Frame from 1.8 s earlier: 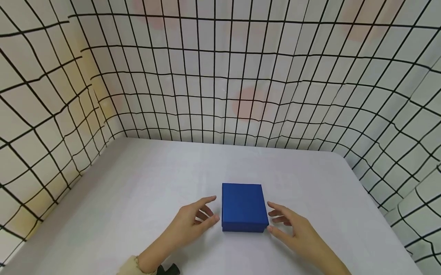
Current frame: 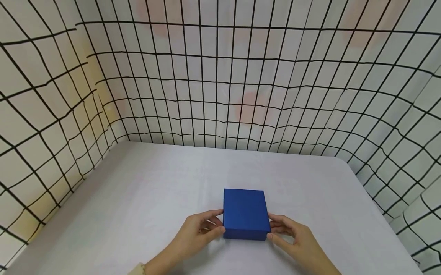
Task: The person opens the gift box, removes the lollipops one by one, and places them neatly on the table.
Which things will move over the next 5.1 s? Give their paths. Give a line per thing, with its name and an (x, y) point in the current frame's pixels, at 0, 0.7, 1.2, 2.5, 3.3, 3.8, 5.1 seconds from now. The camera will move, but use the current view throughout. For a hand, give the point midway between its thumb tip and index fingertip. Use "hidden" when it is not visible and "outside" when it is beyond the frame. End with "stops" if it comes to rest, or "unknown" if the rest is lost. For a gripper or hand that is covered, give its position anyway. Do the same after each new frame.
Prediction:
blue gift box lid: (246, 211) (247, 208) (245, 204) (179, 203) (162, 200) (162, 201) (169, 213)
left hand: (228, 219) (229, 217) (226, 213) (156, 204) (141, 205) (143, 203) (151, 217)
right hand: (268, 223) (270, 220) (269, 217) (209, 217) (192, 215) (190, 214) (190, 222)

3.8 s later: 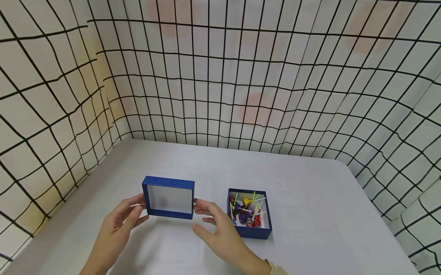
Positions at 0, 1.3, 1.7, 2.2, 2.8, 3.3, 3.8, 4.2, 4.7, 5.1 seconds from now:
blue gift box lid: (169, 198) (174, 210) (173, 213) stops
left hand: (149, 199) (156, 213) (156, 216) (156, 216) (162, 208) (206, 214) (227, 216) (231, 216) (235, 216) (234, 215)
right hand: (196, 211) (195, 220) (195, 221) (194, 224) (207, 230) (241, 219) (257, 206) (258, 204) (255, 207) (252, 211)

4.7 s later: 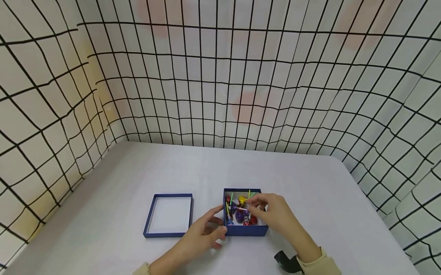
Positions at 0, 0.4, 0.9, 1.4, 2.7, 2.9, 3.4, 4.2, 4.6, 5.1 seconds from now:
purple lollipop with white stick: (236, 208) (236, 208) (236, 207) (238, 205) (275, 188) (276, 189) (277, 193) stops
right hand: (250, 206) (247, 209) (246, 209) (251, 201) (292, 186) (293, 187) stops

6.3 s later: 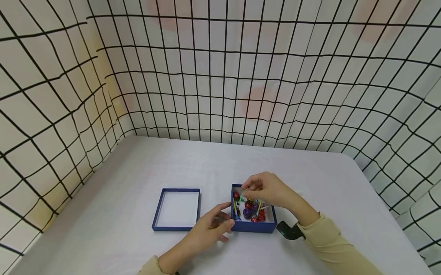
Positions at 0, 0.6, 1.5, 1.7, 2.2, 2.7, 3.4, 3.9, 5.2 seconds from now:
dark red lollipop with green stick: (238, 209) (239, 209) (242, 202) (245, 199) (259, 194) (273, 195) (287, 194) (287, 199) (288, 201)
right hand: (246, 192) (245, 195) (254, 192) (258, 190) (278, 186) (293, 189) (307, 194) (307, 197) (306, 200)

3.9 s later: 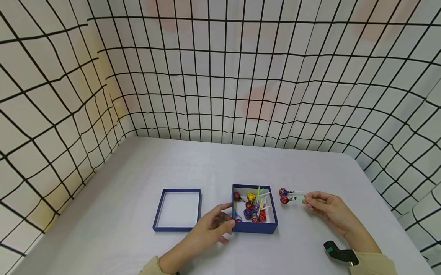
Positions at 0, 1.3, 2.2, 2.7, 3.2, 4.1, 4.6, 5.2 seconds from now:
right hand: (308, 197) (307, 200) (307, 199) (302, 195) (288, 191) (264, 198) (262, 201) (263, 202)

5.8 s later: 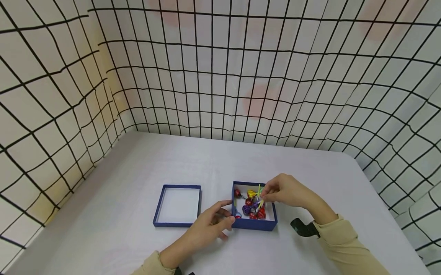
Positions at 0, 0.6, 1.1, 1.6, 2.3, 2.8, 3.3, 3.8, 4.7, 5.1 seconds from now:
red lollipop with yellow stick: (254, 213) (255, 210) (260, 205) (268, 204) (280, 201) (290, 201) (290, 206) (291, 209) stops
right hand: (264, 199) (268, 197) (274, 194) (286, 193) (299, 193) (311, 196) (310, 202) (310, 206) stops

